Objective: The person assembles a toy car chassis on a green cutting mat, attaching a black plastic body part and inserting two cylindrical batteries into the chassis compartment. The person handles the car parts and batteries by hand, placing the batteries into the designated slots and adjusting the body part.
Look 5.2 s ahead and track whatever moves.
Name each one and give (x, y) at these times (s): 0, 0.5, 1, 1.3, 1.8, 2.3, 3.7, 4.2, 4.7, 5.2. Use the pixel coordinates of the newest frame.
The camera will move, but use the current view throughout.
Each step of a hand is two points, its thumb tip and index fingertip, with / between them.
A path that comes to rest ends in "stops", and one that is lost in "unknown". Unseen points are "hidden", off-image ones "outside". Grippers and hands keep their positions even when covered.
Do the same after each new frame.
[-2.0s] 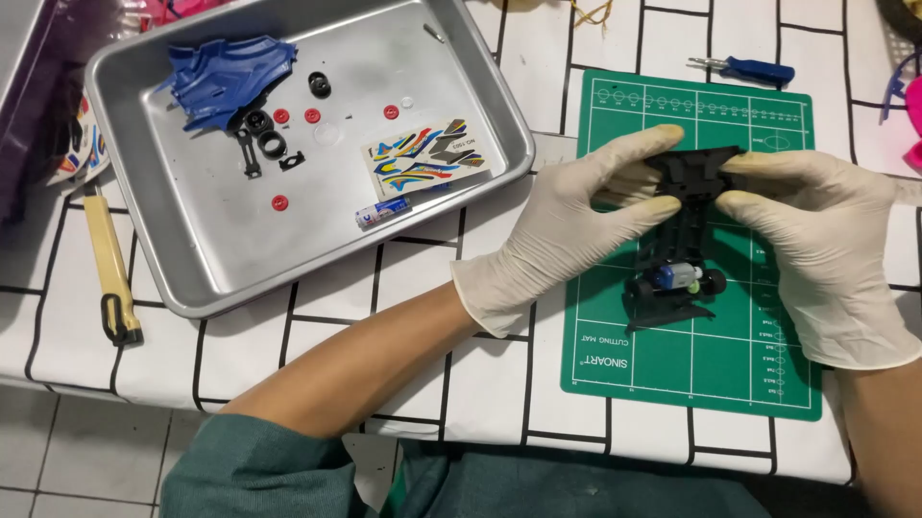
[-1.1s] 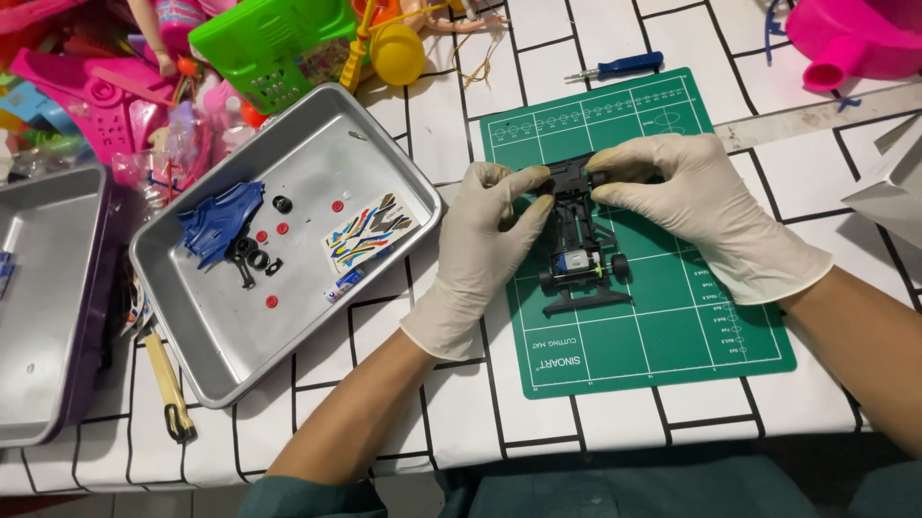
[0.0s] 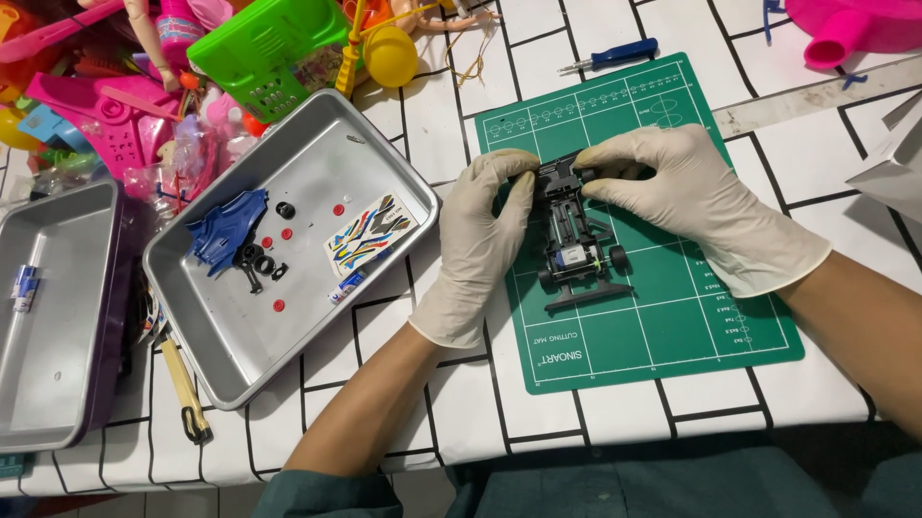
left hand: (530, 176)/(537, 166) (545, 217)/(535, 161) (519, 194)/(508, 153) (288, 155)/(289, 154) (283, 229)/(278, 209) (286, 209)/(286, 193) (509, 206)/(517, 179) (512, 208)/(513, 186) stops
right hand: (582, 192)/(581, 158) (583, 193)/(577, 160) (585, 203)/(575, 164) (595, 186)/(588, 147) (600, 178)/(595, 148) (589, 199)/(578, 159) stops

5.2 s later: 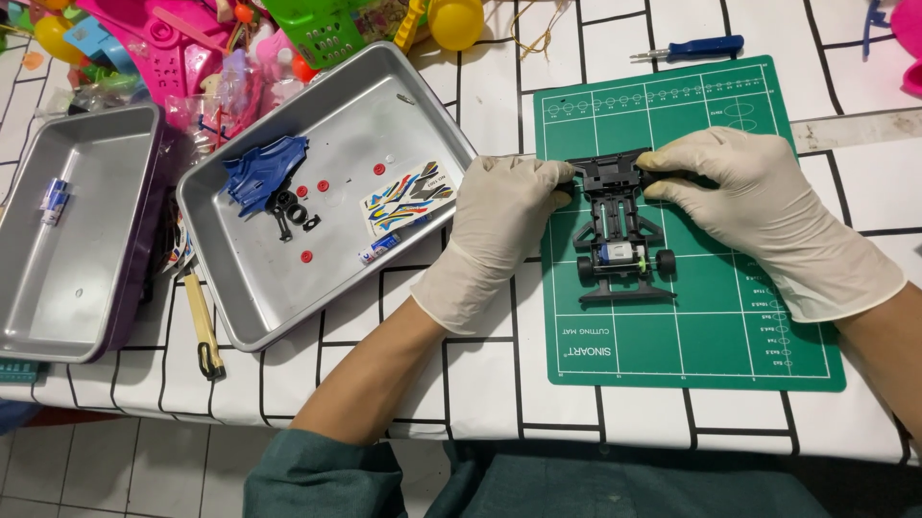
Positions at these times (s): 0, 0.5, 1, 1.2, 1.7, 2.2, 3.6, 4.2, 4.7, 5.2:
left hand: (563, 191)/(566, 175) (538, 182)/(568, 178) (565, 188)/(560, 187) (557, 184)/(562, 188) (541, 177)/(555, 196) (552, 175)/(554, 195) (551, 180)/(571, 182) (560, 180)/(573, 185) (569, 182)/(577, 178) (544, 180)/(560, 178)

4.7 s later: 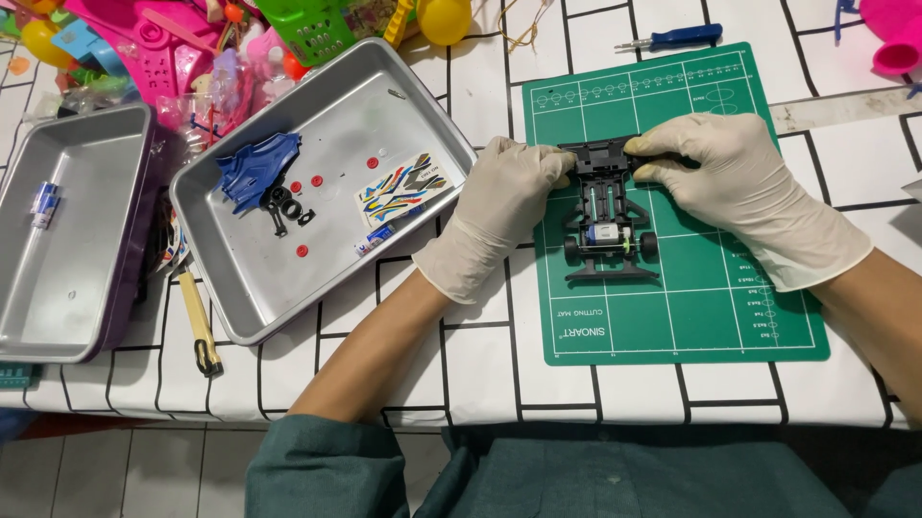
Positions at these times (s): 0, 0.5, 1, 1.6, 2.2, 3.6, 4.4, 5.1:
black rubber tire ring: (291, 209) (291, 209) (291, 209) (284, 205) (293, 210) (500, 138) (567, 160) (572, 161)
left hand: (559, 167)/(567, 163) (535, 165)/(550, 162) (401, 101)/(389, 112) (270, 215)/(277, 198) (287, 212)/(279, 202) (497, 159)/(521, 128) (538, 172)/(557, 145) (560, 172)/(573, 141)
right hand: (632, 170)/(631, 146) (639, 188)/(634, 138) (647, 177)/(643, 138) (647, 184)/(641, 138) (645, 187)/(639, 139) (641, 182)/(633, 138) (633, 173)/(630, 135) (636, 171)/(634, 135)

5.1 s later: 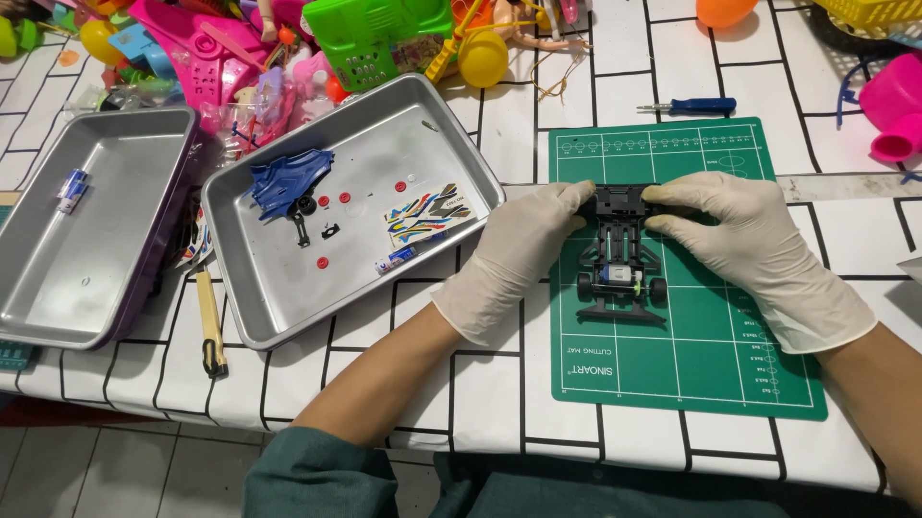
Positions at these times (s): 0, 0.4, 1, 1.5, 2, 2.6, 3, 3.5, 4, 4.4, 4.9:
black toy car chassis: (621, 252) (622, 253) (628, 257) (642, 261) (646, 261) (646, 264) (649, 262) (654, 269) (654, 270) (664, 275) (663, 277)
black rubber tire ring: (586, 209) (588, 210) (591, 224) (595, 234) (597, 236) (595, 235) (599, 230) (607, 229) (612, 230) stops
left hand: (575, 217)/(590, 191) (568, 223)/(592, 199) (599, 253)/(584, 220) (578, 235)/(579, 229) (585, 238)/(581, 230) (582, 233)/(595, 221) (579, 224)/(599, 210) (590, 226)/(602, 210) (600, 231)/(605, 219) stops
right hand: (648, 224)/(649, 192) (647, 226)/(644, 193) (650, 228)/(644, 196) (657, 226)/(646, 200) (656, 224)/(644, 200) (657, 229)/(645, 198) (658, 224)/(648, 199) (623, 243)/(621, 214) (625, 242)/(620, 223) (623, 236)/(629, 223) (623, 242)/(623, 212)

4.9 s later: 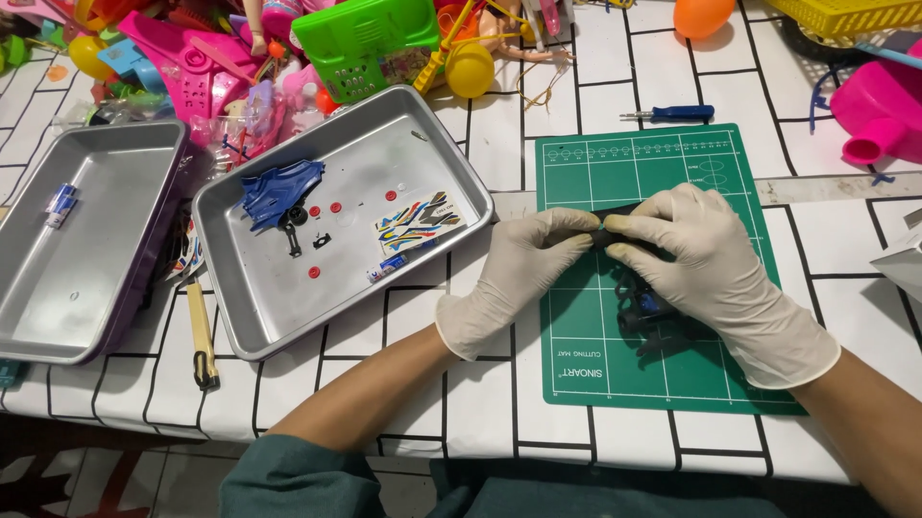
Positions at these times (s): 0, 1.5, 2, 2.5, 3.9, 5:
left hand: (593, 240)/(596, 224) (595, 244)/(595, 234) (598, 244)/(598, 232) (599, 247)/(603, 224) (604, 257)/(604, 226) (603, 255)/(604, 239)
right hand: (609, 247)/(608, 218) (606, 251)/(606, 235) (606, 249)/(606, 232) (611, 246)/(614, 229) (615, 241)/(615, 228) (607, 252)/(610, 244)

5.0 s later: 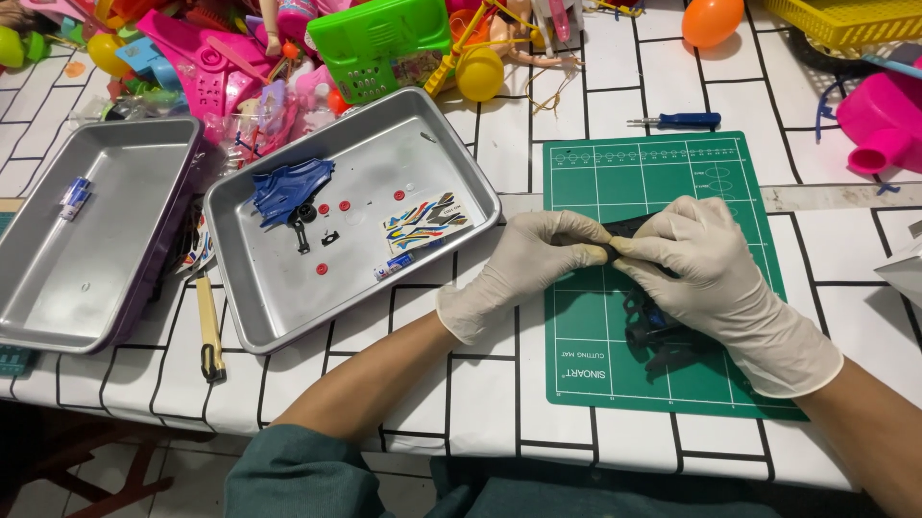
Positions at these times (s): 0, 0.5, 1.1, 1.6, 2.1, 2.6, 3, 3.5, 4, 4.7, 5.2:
left hand: (607, 256)/(609, 241) (610, 267)/(610, 232) (610, 269)/(607, 238) (612, 270)/(608, 244) (610, 257)/(611, 236) (613, 266)/(611, 249) (610, 266)/(613, 238) (610, 270)/(603, 244) (611, 267)/(604, 251) (621, 286)/(618, 250) (625, 277)/(623, 240)

